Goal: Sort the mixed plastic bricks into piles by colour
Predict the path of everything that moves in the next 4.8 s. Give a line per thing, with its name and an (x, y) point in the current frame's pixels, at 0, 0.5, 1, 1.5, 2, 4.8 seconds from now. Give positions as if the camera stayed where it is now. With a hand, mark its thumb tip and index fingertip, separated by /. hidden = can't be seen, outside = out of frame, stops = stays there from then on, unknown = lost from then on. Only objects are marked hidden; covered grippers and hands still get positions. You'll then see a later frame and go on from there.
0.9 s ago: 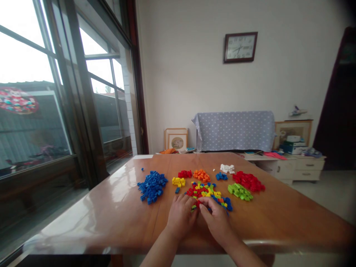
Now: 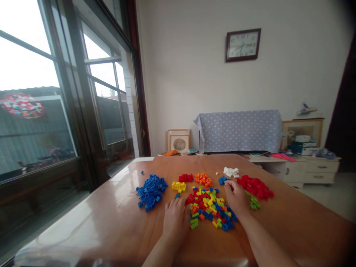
left hand: (187, 206)/(189, 203) (176, 178)/(175, 182) (176, 175)/(173, 177) (181, 175)/(178, 173) (181, 175)/(178, 173) (192, 173)/(190, 173)

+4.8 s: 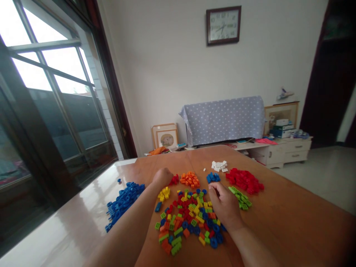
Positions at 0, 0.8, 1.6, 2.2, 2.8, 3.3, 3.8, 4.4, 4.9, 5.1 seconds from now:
small yellow brick: hidden hidden hidden (183, 197) (159, 192) (155, 193) hidden hidden hidden hidden
left hand: (175, 176)/(173, 176) (172, 203)/(177, 205) (186, 194)/(191, 191) (182, 200)/(187, 200) (159, 194)/(162, 191) (155, 200)/(155, 202) (157, 207)/(156, 206) (167, 200)/(168, 196) (183, 204)/(187, 197) (182, 204)/(189, 196)

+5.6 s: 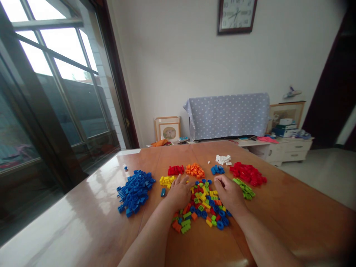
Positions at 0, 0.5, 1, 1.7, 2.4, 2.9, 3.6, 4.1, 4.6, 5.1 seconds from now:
small yellow brick: hidden hidden (168, 173) (165, 179) (163, 179) hidden hidden hidden hidden hidden
left hand: (190, 191)/(196, 185) (187, 191)/(192, 187) (169, 175)/(169, 172) (165, 182)/(164, 179) (163, 184)/(162, 185) (165, 181)/(165, 182) (167, 184)/(168, 185) (170, 190)/(172, 187) (171, 191)/(173, 187) (173, 187)/(175, 185)

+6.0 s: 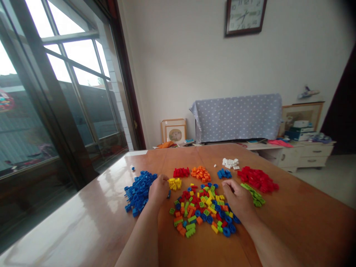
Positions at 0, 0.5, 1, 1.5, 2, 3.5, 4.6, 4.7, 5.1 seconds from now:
small yellow brick: hidden hidden hidden hidden hidden (200, 190) (178, 181) hidden hidden
left hand: (166, 183)/(168, 181) (168, 194)/(169, 192) (167, 195)/(167, 193) (191, 196)/(198, 194) (199, 205)/(206, 203) (200, 195)/(203, 189) (177, 184)/(181, 178) (183, 185)/(187, 181) (202, 196)/(204, 194)
right hand: (224, 184)/(223, 189) (225, 185)/(223, 189) (225, 184)/(223, 189) (218, 195)/(214, 195) (215, 205)/(210, 199) (213, 194)/(210, 194) (215, 191)/(213, 190) (214, 192)/(211, 190) (210, 196)/(206, 193)

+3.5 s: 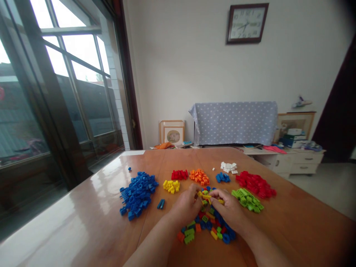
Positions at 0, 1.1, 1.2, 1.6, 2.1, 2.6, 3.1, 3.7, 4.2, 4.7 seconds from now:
small yellow brick: (200, 194) (177, 184) hidden hidden hidden hidden hidden hidden hidden hidden
small yellow brick: hidden hidden hidden (204, 197) (168, 178) (165, 182) hidden hidden hidden hidden
left hand: (200, 199)/(203, 193) (176, 187)/(180, 181) (182, 188)/(187, 184) (202, 200)/(204, 198) (167, 182)/(166, 181) (166, 184)/(165, 184) (172, 183)/(173, 182) (194, 199)/(200, 200) (186, 190)/(191, 189) (175, 182)/(178, 177)
right hand: (212, 199)/(210, 198) (215, 195)/(213, 194) (214, 196)/(211, 194) (210, 200)/(206, 197) (213, 197)/(210, 195) (213, 196)/(212, 197) (223, 192)/(219, 191) (215, 202)/(211, 203) (218, 199)/(213, 197) (216, 191)/(214, 193)

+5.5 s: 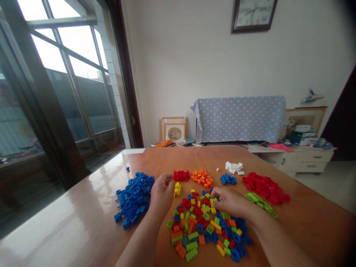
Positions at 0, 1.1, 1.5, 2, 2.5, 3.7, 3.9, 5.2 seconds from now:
small yellow brick: (215, 200) (201, 199) (167, 185) (164, 192) hidden hidden hidden hidden
small yellow brick: hidden hidden hidden hidden hidden (201, 199) (198, 200) (167, 186)
left hand: (173, 180)/(176, 178) (197, 204)/(200, 203) (164, 194)/(167, 194) (158, 195)/(161, 194) (159, 195)/(162, 195) (201, 203)/(201, 203) (195, 200)/(195, 200) (163, 199)/(165, 198)
right hand: (216, 204)/(213, 200) (202, 200)/(204, 199) (206, 191)/(207, 194) (209, 188)/(208, 193) (209, 188)/(210, 193) (202, 204)/(201, 205) (202, 204)/(198, 202) (207, 193)/(206, 197)

